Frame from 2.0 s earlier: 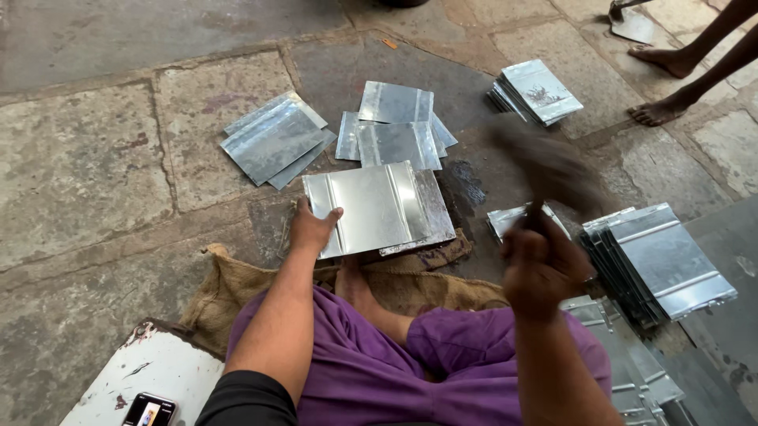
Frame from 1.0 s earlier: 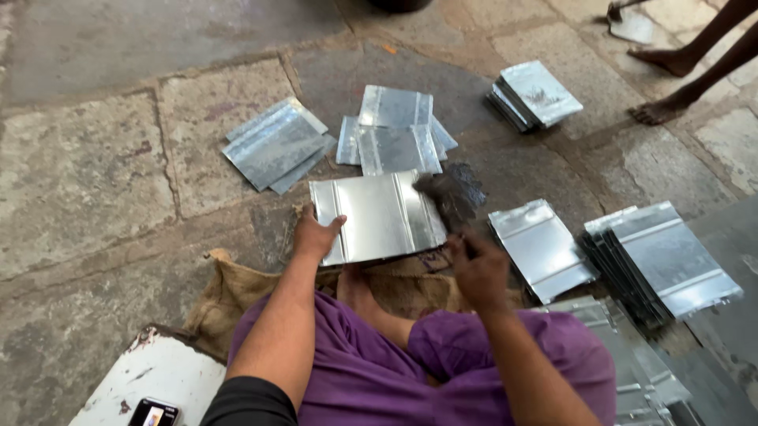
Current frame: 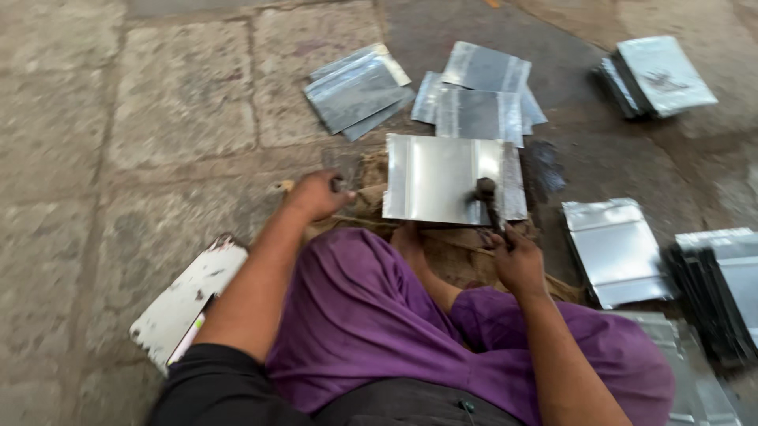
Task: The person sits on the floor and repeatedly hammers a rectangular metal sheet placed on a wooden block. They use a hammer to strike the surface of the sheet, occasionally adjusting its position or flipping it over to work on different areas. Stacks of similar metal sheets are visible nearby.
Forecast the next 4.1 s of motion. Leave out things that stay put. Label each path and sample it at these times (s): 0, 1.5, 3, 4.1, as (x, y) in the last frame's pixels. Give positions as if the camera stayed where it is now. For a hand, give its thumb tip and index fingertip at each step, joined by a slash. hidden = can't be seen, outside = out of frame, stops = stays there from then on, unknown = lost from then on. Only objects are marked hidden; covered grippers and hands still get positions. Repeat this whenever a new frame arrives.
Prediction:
ball-peen hammer: (494, 218) (490, 213) (509, 210) outside
left hand: (347, 200)/(335, 180) (209, 334)/(222, 303) (408, 164)/(370, 155) (416, 169)/(383, 153)
right hand: (495, 237)/(504, 224) (489, 231)/(499, 221) (513, 225)/(503, 232) (723, 261)/(744, 246)

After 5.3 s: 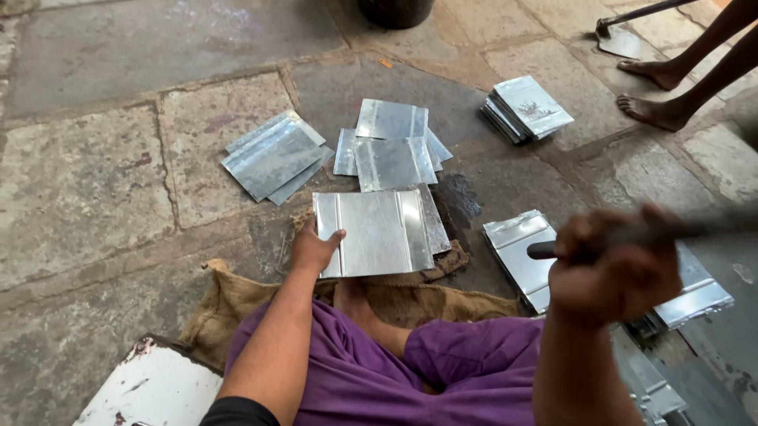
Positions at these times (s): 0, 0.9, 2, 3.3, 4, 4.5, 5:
ball-peen hammer: (681, 231) (437, 240) (549, 266) (463, 240) (433, 236) (570, 255) (623, 188)
right hand: (592, 243)/(578, 246) (444, 255)/(443, 253) (498, 271)/(501, 251) (470, 253)/(466, 245) (446, 257)/(447, 245) (494, 259)/(502, 238) (538, 231)/(537, 221)

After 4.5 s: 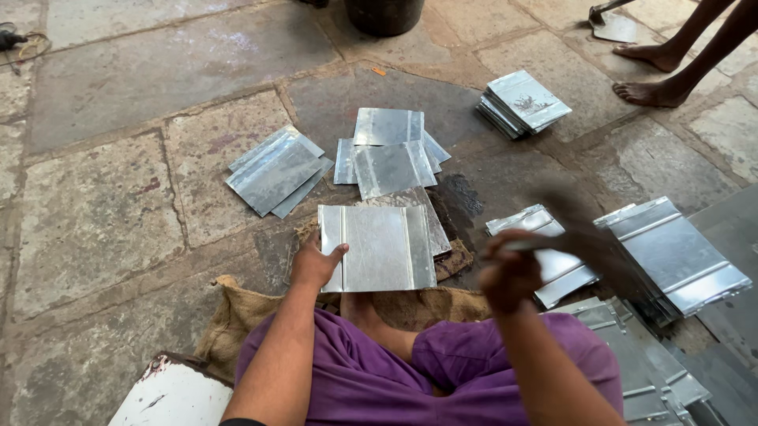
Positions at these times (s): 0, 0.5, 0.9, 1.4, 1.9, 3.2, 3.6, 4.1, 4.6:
ball-peen hammer: (566, 244) (611, 172) (443, 203) (437, 188) (426, 248) (490, 232) (458, 260) (635, 305) (566, 244)
ridged rectangular metal sheet: (375, 248) (380, 248) (379, 249) (375, 243) (363, 234) (382, 244) (356, 236) (358, 230) (356, 227)
left hand: (348, 247)/(315, 231) (349, 246)/(322, 231) (349, 247)/(319, 230) (339, 242)/(324, 239) (330, 236)/(317, 237) (334, 251)/(321, 257) (311, 235)/(305, 249) (337, 235)/(307, 241) (335, 232)/(307, 242)
right hand: (489, 253)/(496, 232) (528, 222)/(528, 212) (456, 233)/(457, 222) (453, 217)/(456, 213) (444, 266)/(445, 259) (483, 265)/(484, 260) (457, 279)/(468, 265) (558, 283)/(579, 267) (517, 282)/(531, 253)

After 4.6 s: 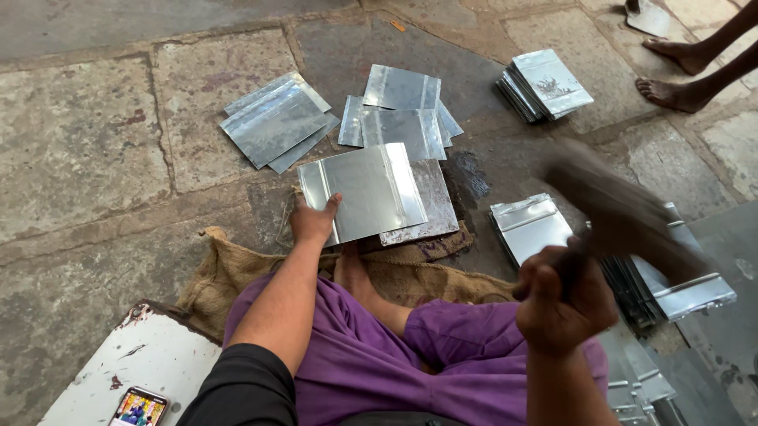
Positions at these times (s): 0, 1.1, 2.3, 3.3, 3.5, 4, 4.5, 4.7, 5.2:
ball-peen hammer: (598, 243) (676, 248) (511, 194) (470, 237) (492, 196) (438, 230) (574, 261) (458, 213) (471, 232)
ridged rectangular metal sheet: (361, 194) (364, 193) (367, 200) (367, 207) (368, 201) (370, 203) (372, 207) stops
left hand: (340, 196)/(308, 203) (342, 198)/(308, 195) (345, 202)/(309, 197) (346, 208)/(313, 205) (346, 207)/(308, 201) (347, 208)/(314, 205) stops
right hand: (539, 273)/(558, 247) (610, 272)/(641, 244) (510, 236)/(513, 217) (466, 256)/(460, 253) (486, 233)/(487, 222) (453, 250)/(454, 242) (513, 263)/(523, 242) (454, 242)/(459, 230) (465, 252)/(470, 239)

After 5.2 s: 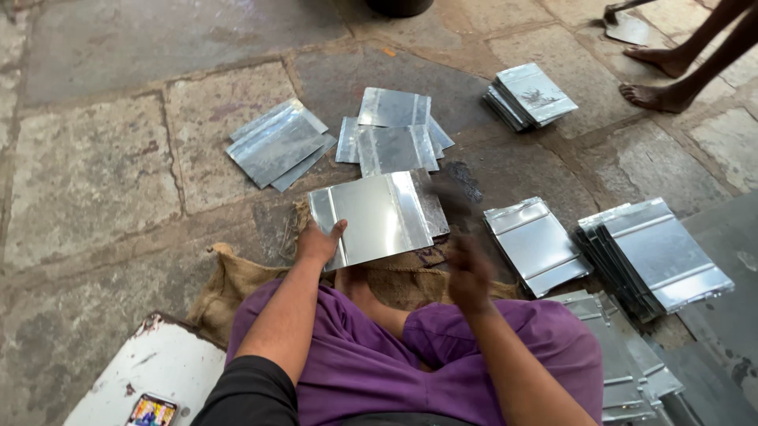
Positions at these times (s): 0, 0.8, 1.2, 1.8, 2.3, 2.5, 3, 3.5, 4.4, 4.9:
ball-peen hammer: (458, 227) (469, 171) (457, 226) (480, 218) (647, 217) (424, 227) (534, 214) (558, 162) (433, 172) (440, 167)
left hand: (346, 222)/(315, 224) (345, 223)/(313, 224) (348, 225)/(318, 232) (347, 230)/(322, 236) (348, 230)/(322, 234) (348, 229)/(318, 231) (349, 232)/(323, 234) (349, 230)/(322, 237) (347, 234)/(321, 235) (338, 225)/(314, 229)
right hand: (454, 247)/(458, 234) (466, 222)/(472, 207) (458, 249)/(459, 243) (463, 246)/(462, 238) (546, 241)/(543, 214) (438, 242)/(442, 234) (485, 240)/(493, 221) (506, 212)/(505, 190) (443, 210)/(443, 211) (450, 198)/(452, 195)

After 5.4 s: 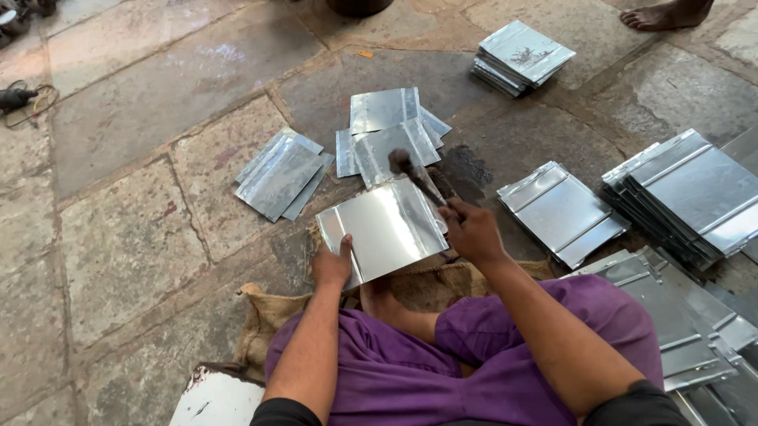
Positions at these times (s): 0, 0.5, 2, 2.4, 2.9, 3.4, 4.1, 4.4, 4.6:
ball-peen hammer: (425, 187) (423, 193) (447, 234) (447, 254) (471, 240) (481, 239) (485, 227) (475, 217) (491, 212)
ridged rectangular metal sheet: (381, 233) (381, 234) (372, 225) (366, 223) (360, 217) (360, 205) (386, 219) stops
left hand: (351, 234)/(334, 244) (348, 233)/(333, 243) (341, 232)/(331, 247) (332, 229)/(320, 239) (317, 228)/(319, 235) (324, 234)/(323, 230) (329, 237)/(315, 234) (350, 238)/(327, 233) (350, 238)/(329, 233)
right hand: (444, 211)/(444, 209) (444, 219)/(447, 212) (464, 259)/(462, 250) (467, 270)/(470, 263) (482, 253)/(479, 268) (489, 250)/(486, 263) (487, 255)/(494, 244) (484, 253)/(492, 229) (476, 246)/(481, 227)

